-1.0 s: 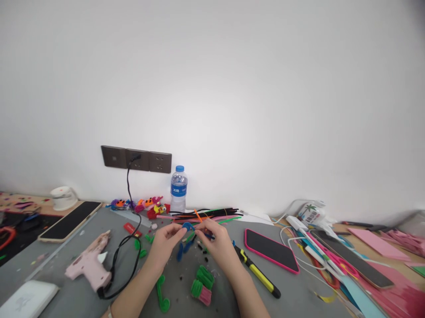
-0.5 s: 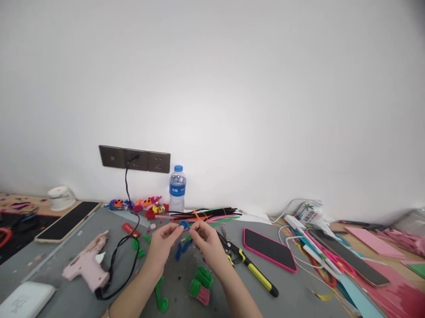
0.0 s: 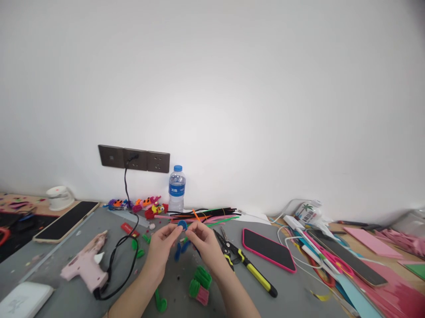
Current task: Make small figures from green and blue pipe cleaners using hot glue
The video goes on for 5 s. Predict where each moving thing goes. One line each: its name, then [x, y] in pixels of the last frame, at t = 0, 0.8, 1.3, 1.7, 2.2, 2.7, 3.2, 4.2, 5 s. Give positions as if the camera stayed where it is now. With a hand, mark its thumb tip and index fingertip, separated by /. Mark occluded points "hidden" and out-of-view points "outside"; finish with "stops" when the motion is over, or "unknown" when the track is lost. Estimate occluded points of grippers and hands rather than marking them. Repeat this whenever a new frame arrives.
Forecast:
blue pipe cleaner with coiled end: [183, 226] [184, 227] [193, 226] [194, 233] [192, 246] [191, 253] [191, 254] [189, 242] [189, 238]
left hand: [183, 225]/[181, 235] [184, 227]/[180, 240] [191, 235]/[189, 228] [182, 223]/[180, 231] [188, 238]/[188, 244] [190, 248]/[188, 256] [189, 249]/[187, 256] [187, 236]/[181, 246] [189, 232]/[179, 244]
right hand: [185, 230]/[189, 236] [185, 230]/[191, 237] [200, 225]/[200, 231] [203, 227]/[201, 233] [201, 238]/[199, 243] [199, 243]/[197, 248] [198, 243]/[197, 247] [197, 232]/[201, 237] [194, 233]/[200, 238]

